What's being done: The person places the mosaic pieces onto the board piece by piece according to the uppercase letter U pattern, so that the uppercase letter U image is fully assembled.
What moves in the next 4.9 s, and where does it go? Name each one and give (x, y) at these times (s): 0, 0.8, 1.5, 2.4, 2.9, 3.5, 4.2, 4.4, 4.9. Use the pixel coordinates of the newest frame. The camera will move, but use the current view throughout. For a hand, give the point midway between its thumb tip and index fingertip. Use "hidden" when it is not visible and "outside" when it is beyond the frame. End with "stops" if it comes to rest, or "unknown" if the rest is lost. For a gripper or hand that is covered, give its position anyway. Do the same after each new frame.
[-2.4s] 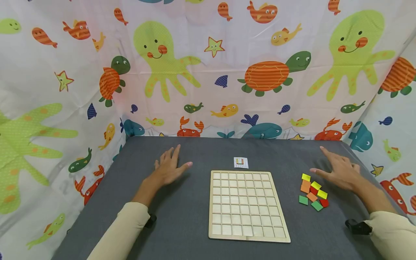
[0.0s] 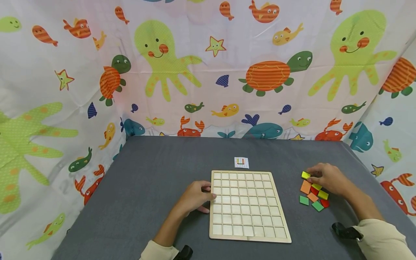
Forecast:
yellow square tile: (306, 176) (281, 174) (259, 176) (238, 178) (230, 181) (226, 182) stops
right hand: (305, 176) (281, 174) (260, 176) (241, 179) (232, 181) (228, 181) (227, 181) (230, 180) (247, 177)

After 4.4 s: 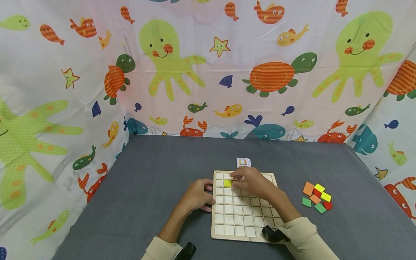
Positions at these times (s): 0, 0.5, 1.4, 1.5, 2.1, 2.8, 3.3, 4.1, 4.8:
yellow square tile: (320, 188) (320, 188) (320, 188) (320, 188) (320, 188) (320, 185) (321, 184) (310, 179) (283, 175)
right hand: (233, 180) (250, 178) (285, 172) (287, 172) (312, 176) (319, 181) (320, 182) (309, 179) (283, 175)

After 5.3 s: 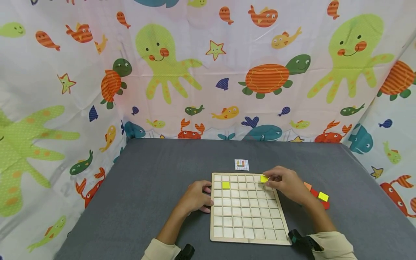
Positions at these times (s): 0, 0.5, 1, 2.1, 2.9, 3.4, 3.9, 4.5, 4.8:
yellow square tile: (265, 178) (250, 185) (242, 189) (229, 193) stops
right hand: (264, 178) (251, 184) (243, 188) (230, 191) (228, 191) (227, 191) (238, 189) (264, 187) (278, 186)

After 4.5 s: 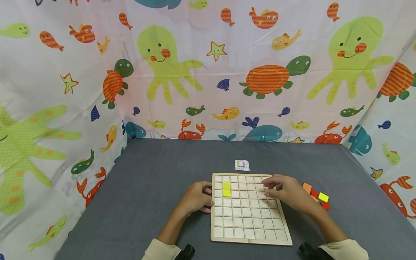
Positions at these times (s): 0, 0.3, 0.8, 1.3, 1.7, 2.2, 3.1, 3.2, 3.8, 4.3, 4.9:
yellow square tile: (324, 197) (324, 197) (323, 196) (322, 196) (324, 194) (325, 194) (314, 189) (310, 188) (284, 187) (265, 189) (247, 191)
right hand: (264, 187) (278, 187) (305, 189) (320, 192) (322, 191) (325, 194) (312, 190) (309, 190) (284, 187) (266, 188) (249, 190)

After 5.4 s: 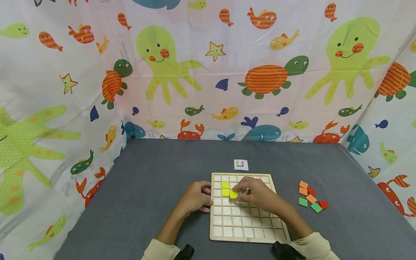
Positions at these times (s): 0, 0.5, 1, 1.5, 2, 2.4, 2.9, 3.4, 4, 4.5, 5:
yellow square tile: (233, 194) (228, 200) stops
right hand: (235, 194) (229, 198) (228, 198) (227, 198) (231, 197) (243, 195) (263, 191) (285, 192) (309, 197) (318, 201) (321, 202)

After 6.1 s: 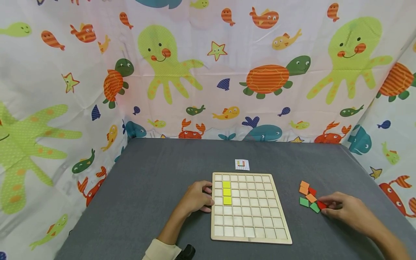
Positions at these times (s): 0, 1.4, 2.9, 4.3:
red quarter-circle tile: (321, 205) (257, 198) (228, 209) (228, 209)
right hand: (319, 204) (255, 198) (229, 208) (237, 204)

